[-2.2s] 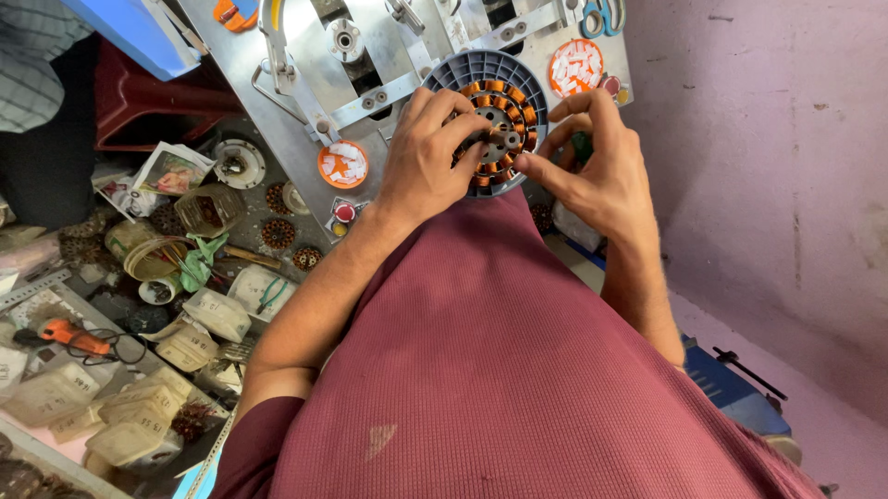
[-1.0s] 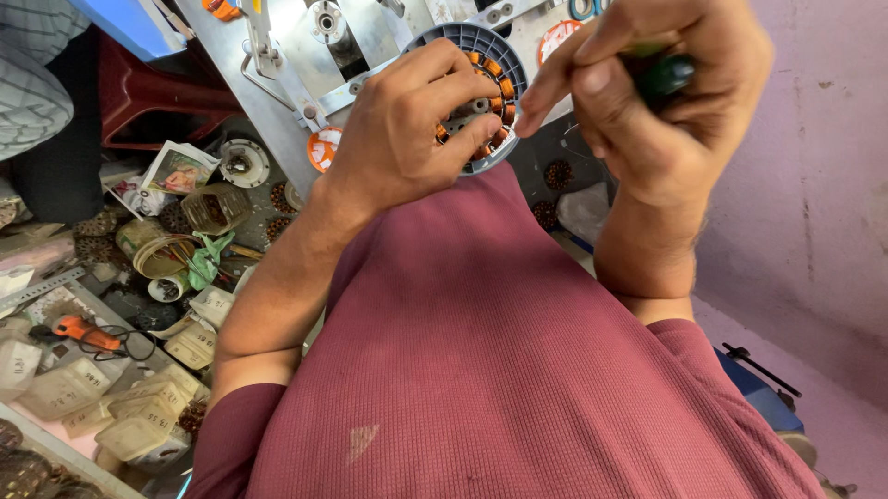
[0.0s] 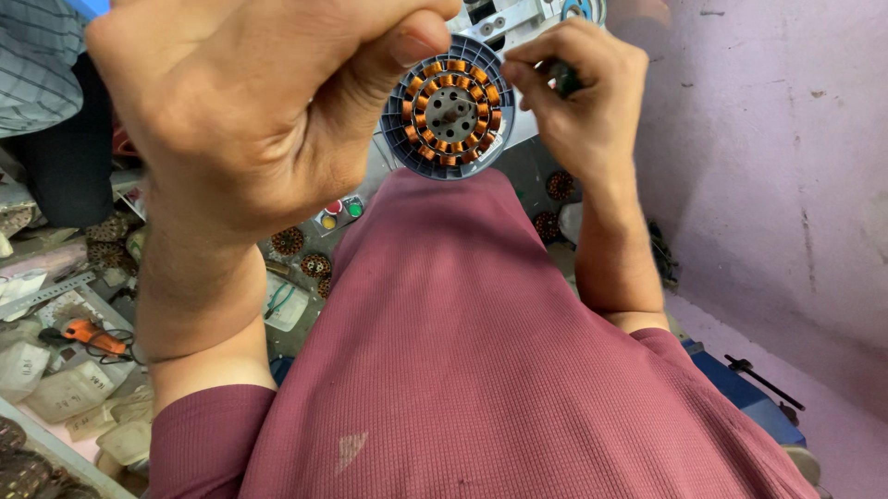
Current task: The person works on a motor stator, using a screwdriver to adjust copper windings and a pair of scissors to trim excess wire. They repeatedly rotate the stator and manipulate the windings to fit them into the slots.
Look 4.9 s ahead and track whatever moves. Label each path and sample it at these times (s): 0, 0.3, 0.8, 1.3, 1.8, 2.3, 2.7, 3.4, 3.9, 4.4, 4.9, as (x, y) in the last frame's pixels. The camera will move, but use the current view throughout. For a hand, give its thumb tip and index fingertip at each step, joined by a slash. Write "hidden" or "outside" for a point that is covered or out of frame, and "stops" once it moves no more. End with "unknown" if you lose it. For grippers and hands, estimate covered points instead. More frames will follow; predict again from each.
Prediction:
copper-wound motor stator with shaft: (450, 112) (455, 120) (461, 129) (467, 171) (453, 103) (480, 116) (486, 90) (442, 125) (433, 128) (423, 157) (390, 154)
green-handled screwdriver: (563, 79) (546, 95) (523, 118) (567, 80) (520, 157) (525, 126) (547, 89) (514, 108) (549, 112) (546, 130) (532, 150)
thin strand of copper wire: hidden (614, 101) (508, 289) (728, 248) hidden hidden hidden hidden hidden hidden hidden
left hand: (340, 65)/(366, 55) (530, 84)/(574, 77) (421, 196)/(467, 84) (505, 152)/(492, 119) (410, 80)/(427, 92) (423, 123)/(437, 131) (447, 145)/(436, 104) (419, 140)/(421, 123) (394, 118)/(387, 75) (476, 104)/(510, 86) (388, 102)/(389, 99)
right hand: (510, 70)/(518, 66) (485, 108)/(500, 82) (489, 116)/(488, 91) (525, 98)/(507, 82) (477, 195)/(510, 73) (474, 186)/(501, 50) (496, 156)/(523, 22) (487, 192)/(471, 43) (502, 124)/(525, 60) (496, 121)/(507, 125) (505, 130)/(486, 127)

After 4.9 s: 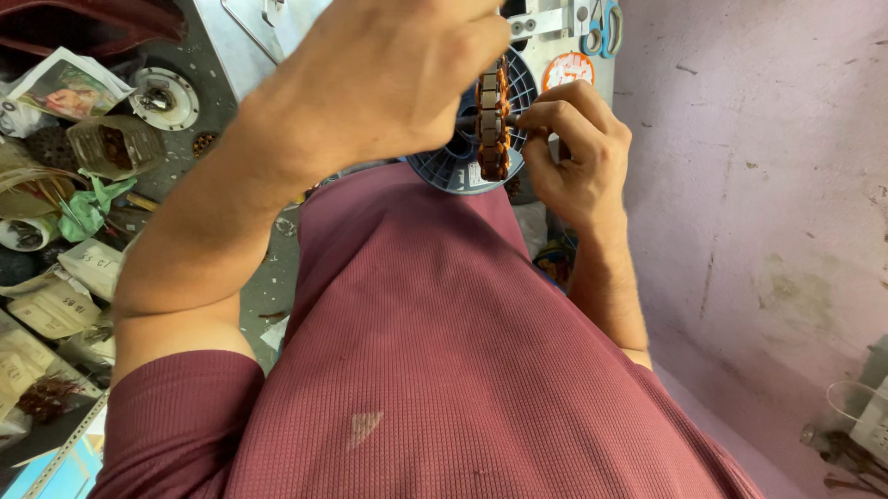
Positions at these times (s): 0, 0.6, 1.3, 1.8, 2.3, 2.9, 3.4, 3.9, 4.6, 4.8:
copper-wound motor stator with shaft: (493, 122) (470, 110) (485, 99) (496, 100) (497, 108) (474, 97) (481, 92) (489, 70) (511, 55) (507, 58)
green-handled screwdriver: (563, 150) (545, 134) hidden hidden (571, 150) (609, 100) (649, 49) outside outside (603, 3)
left hand: (450, 65)/(453, 63) (322, 147)/(320, 145) (373, 138)/(372, 147) (426, 124)/(424, 133) (459, 103)/(460, 107) (478, 84)/(476, 81) (476, 79)/(476, 78) (487, 63)/(486, 60) (518, 52)/(515, 51) (509, 55)/(506, 51)
right hand: (539, 125)/(526, 118) (491, 129)/(495, 118) (450, 196)/(433, 190) (445, 191)/(439, 183) (557, 115)/(550, 120) (585, 66)/(569, 73) (582, 59)/(591, 41) outside (540, 38)/(545, 24) (536, 90)/(540, 76)

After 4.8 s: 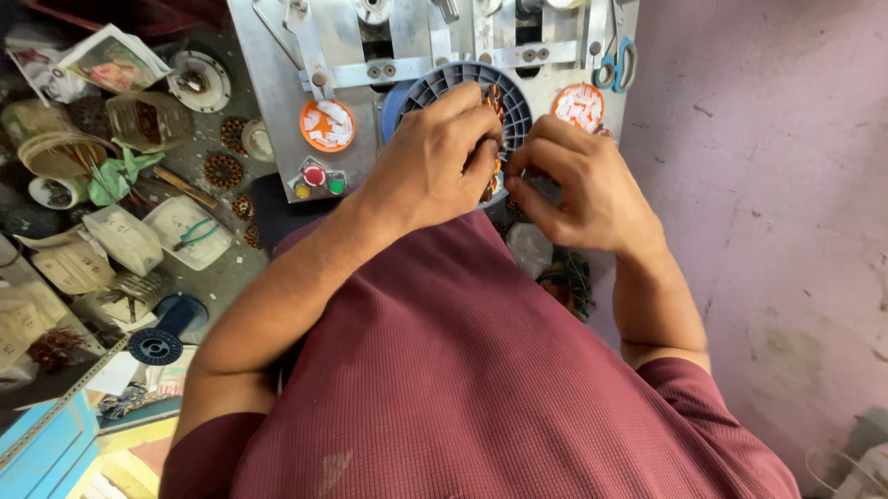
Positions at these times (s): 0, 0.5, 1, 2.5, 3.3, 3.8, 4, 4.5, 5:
copper-wound motor stator with shaft: (490, 143) (477, 146) (474, 156) (471, 157) (455, 169) (446, 167) (444, 169) (433, 170) (444, 147)
green-handled screwdriver: (583, 109) (571, 132) hidden (561, 183) (534, 185) (516, 187) (522, 160) (508, 148) hidden
left hand: (492, 140)/(489, 136) (482, 156)/(478, 153) (476, 160)/(471, 155) (472, 160)/(470, 153) (473, 150)/(478, 133) (447, 155)/(455, 128) (472, 136)/(450, 116) (455, 119)/(452, 111) (371, 107)/(371, 111)
right hand: (518, 171)/(520, 162) (508, 146)/(514, 136) (496, 172)/(497, 163) (495, 167)/(499, 161) (489, 184)/(495, 182) (476, 145)/(474, 143) (475, 119)/(481, 121) (442, 148)/(464, 138) (462, 139)/(471, 135)

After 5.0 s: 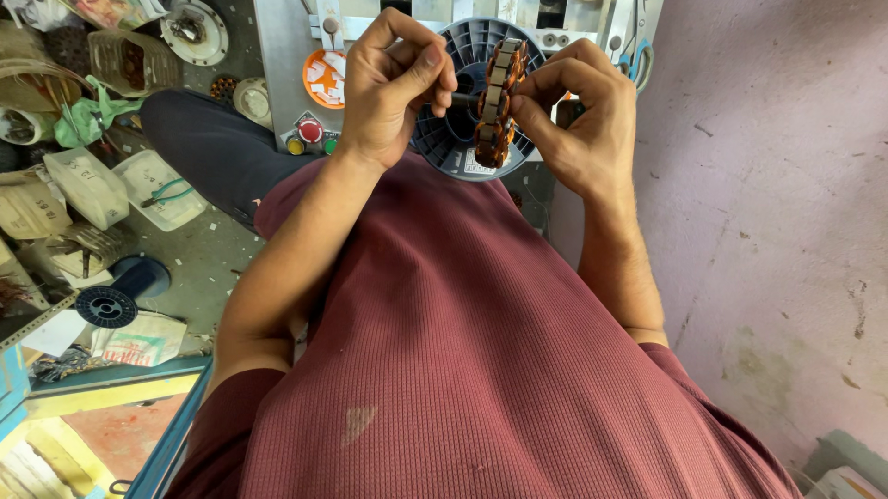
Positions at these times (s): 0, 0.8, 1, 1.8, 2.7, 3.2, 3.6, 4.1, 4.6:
copper-wound motor stator with shaft: (499, 104) (498, 99) (503, 84) (504, 80) (493, 98) (529, 105) (553, 107) (551, 82) (545, 72)
green-handled screwdriver: hidden hidden hidden hidden (587, 106) (661, 105) (711, 76) (730, 67) (698, 73)
left hand: (436, 47)/(434, 52) (458, 117)/(464, 90) (471, 120)/(462, 105) (326, 116)/(324, 123) (438, 77)/(441, 81) (547, 54)/(540, 45) (554, 71)/(550, 71) (545, 79)/(539, 76) (546, 65)/(543, 59)
right hand: (515, 100)/(526, 97) (467, 168)/(537, 78) (483, 135)/(554, 83) (469, 141)/(456, 134) (566, 52)/(588, 45) (624, 79)/(618, 70) (661, 55)/(674, 50) (662, 37)/(685, 29) (573, 50)/(582, 40)

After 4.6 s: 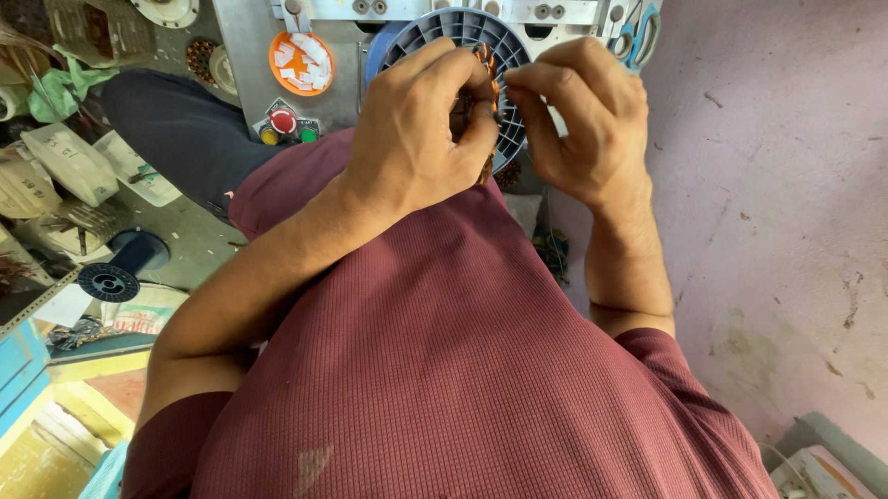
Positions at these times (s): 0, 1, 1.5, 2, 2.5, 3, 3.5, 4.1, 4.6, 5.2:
copper-wound motor stator with shaft: (481, 111) (473, 140) (471, 149) (465, 146) (465, 139) (470, 128) (463, 145) (471, 137) (479, 119) (494, 119)
green-handled screwdriver: (646, 117) (586, 125) (582, 117) (578, 108) (584, 124) (589, 138) (544, 120) (562, 125) hidden hidden
blue-handled scissors: (638, 28) (638, 28) (638, 28) (638, 28) (638, 28) (638, 28) (638, 28) (638, 28) (638, 28) (660, 42)
left hand: (483, 102)/(478, 98) (481, 117)/(476, 113) (482, 118)/(478, 110) (478, 119)/(478, 112) (477, 115)/(476, 106) (492, 82)/(500, 64) (488, 117)/(471, 91) (397, 90)/(393, 88) (437, 118)/(445, 81) (363, 71)/(351, 58)
right hand: (515, 81)/(520, 76) (530, 123)/(536, 112) (504, 137)/(509, 129) (512, 107)/(515, 101) (496, 120)/(501, 113) (525, 114)/(535, 118) (512, 80)/(523, 77) (491, 123)/(512, 118) (649, 38)/(661, 30) (645, 58)/(664, 47)

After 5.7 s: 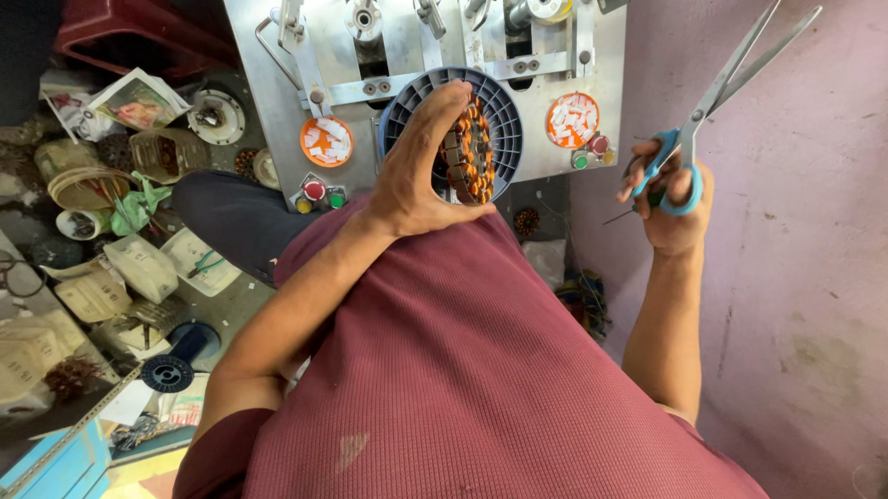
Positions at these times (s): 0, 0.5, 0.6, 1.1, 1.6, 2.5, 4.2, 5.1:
green-handled screwdriver: (652, 198) (598, 269) (595, 271) (579, 263) (573, 256) (568, 259) hidden hidden
blue-handled scissors: (697, 122) (556, 246) (552, 246) (535, 242) (523, 242) (514, 241) (680, 73) (584, 70)
left hand: (495, 210)/(464, 92) (477, 134)/(470, 125) (471, 136)/(470, 125) (488, 132)/(483, 126) (488, 129)/(480, 128) (488, 118)/(479, 120) unknown
right hand: (685, 186)/(643, 153) (564, 300)/(555, 266) (561, 299)/(553, 269) (547, 287)/(533, 266) (539, 280)/(527, 256) (534, 281)/(522, 262) (601, 153)/(592, 154) (601, 75)/(610, 53)

